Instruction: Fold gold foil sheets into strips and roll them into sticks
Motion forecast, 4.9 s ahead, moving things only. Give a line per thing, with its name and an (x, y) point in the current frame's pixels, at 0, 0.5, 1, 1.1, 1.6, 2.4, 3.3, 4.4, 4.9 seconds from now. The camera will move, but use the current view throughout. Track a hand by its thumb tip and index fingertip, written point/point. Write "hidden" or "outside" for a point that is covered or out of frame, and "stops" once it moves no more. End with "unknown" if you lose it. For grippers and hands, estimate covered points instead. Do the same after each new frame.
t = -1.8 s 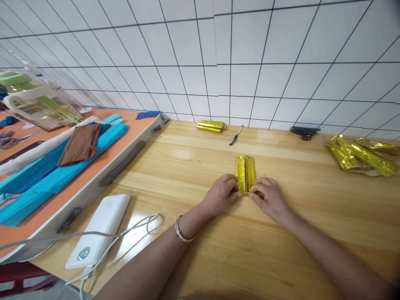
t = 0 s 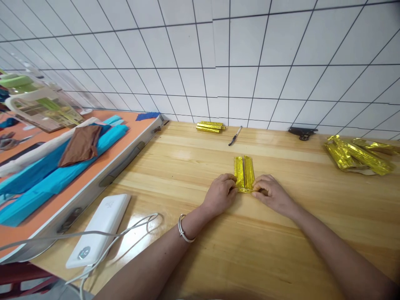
left hand: (236, 188)/(237, 191) (235, 189)/(235, 191) (235, 190)/(235, 189) (236, 190)/(235, 188) (242, 197)/(249, 194) (243, 206)/(250, 197) (243, 206)/(250, 199) (240, 217)/(245, 199) (242, 218)/(247, 196)
right hand: (254, 193)/(255, 193) (254, 192)/(256, 193) (254, 191)/(256, 193) (254, 191)/(256, 192) (254, 191)/(255, 190) (256, 190)/(257, 191) (257, 191)/(257, 188) (249, 208)/(244, 191) (249, 207)/(244, 192)

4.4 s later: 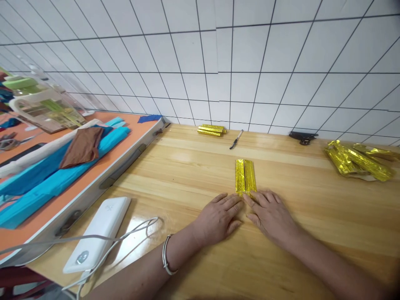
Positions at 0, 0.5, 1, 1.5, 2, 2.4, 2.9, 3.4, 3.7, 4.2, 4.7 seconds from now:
folded gold foil sheet: (246, 178) (245, 177) (245, 179) (246, 178) (246, 179) (257, 185) (258, 187) (261, 187) (262, 191) (265, 201) (254, 215)
left hand: (240, 222)/(246, 204) (243, 223)/(247, 201) (248, 221)/(247, 201) (250, 219)/(246, 206) (250, 219)/(248, 202) (248, 205)/(243, 205) (252, 205)/(245, 201) (252, 206)/(245, 202) (249, 206)/(245, 198) (247, 188)/(248, 188) (245, 191)/(242, 192)
right hand: (250, 213)/(244, 196) (250, 212)/(245, 197) (263, 212)/(255, 198) (266, 211)/(257, 198) (262, 212)/(256, 198) (253, 230)/(249, 214) (279, 197)/(278, 181) (280, 194)/(283, 174) (287, 197)/(282, 183) (301, 211)/(295, 217) (279, 240)/(274, 241)

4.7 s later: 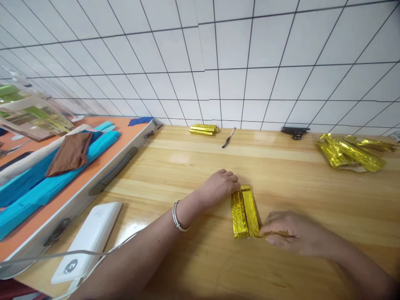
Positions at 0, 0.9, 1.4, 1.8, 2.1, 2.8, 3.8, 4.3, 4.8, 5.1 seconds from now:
folded gold foil sheet: (245, 212) (243, 198) (241, 193) (242, 192) (241, 192) (241, 192) (241, 181) stops
left hand: (237, 189)/(234, 190) (234, 191)/(237, 183) (243, 193)/(239, 174) (238, 203)/(241, 177) (238, 210)/(241, 177) (236, 209)/(240, 178) (232, 197)/(240, 168) unknown
right hand: (269, 237)/(265, 238) (248, 196)/(243, 178) (248, 190)/(242, 172) (248, 202)/(243, 173) unknown

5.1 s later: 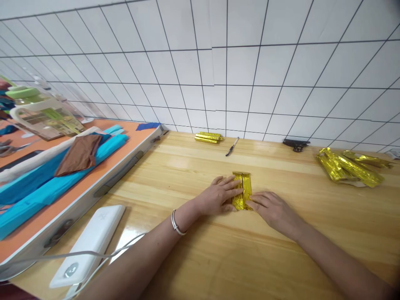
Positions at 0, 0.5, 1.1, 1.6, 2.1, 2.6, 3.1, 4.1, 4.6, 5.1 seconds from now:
left hand: (237, 211)/(244, 191) (239, 217)/(241, 203) (238, 209)/(237, 204) (236, 203)/(237, 203) (236, 202)/(237, 203) (233, 201)/(233, 203) (236, 205)/(240, 204) (239, 218)/(244, 212) (239, 217)/(247, 208) (238, 217)/(250, 206)
right hand: (259, 208)/(247, 204) (255, 204)/(249, 201) (253, 203)/(250, 203) (252, 205)/(251, 203) (251, 204)/(249, 205) (250, 202)/(251, 205) (250, 203)/(251, 204) (256, 204)/(255, 205) (262, 209)/(254, 205) (265, 211)/(256, 202)

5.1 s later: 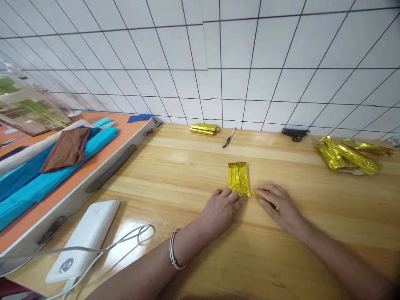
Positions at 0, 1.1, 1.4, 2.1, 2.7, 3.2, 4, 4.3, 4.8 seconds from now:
left hand: (235, 208)/(247, 198) (235, 210)/(245, 198) (235, 209)/(245, 199) (235, 211)/(244, 200) (220, 225)/(234, 212) (230, 194)/(229, 192) (230, 194)/(230, 193) (231, 194)/(229, 193) (229, 195)/(228, 191)
right hand: (262, 202)/(253, 193) (253, 194)/(255, 196) (253, 194)/(254, 196) (252, 213)/(245, 197) (248, 210)/(241, 196) stops

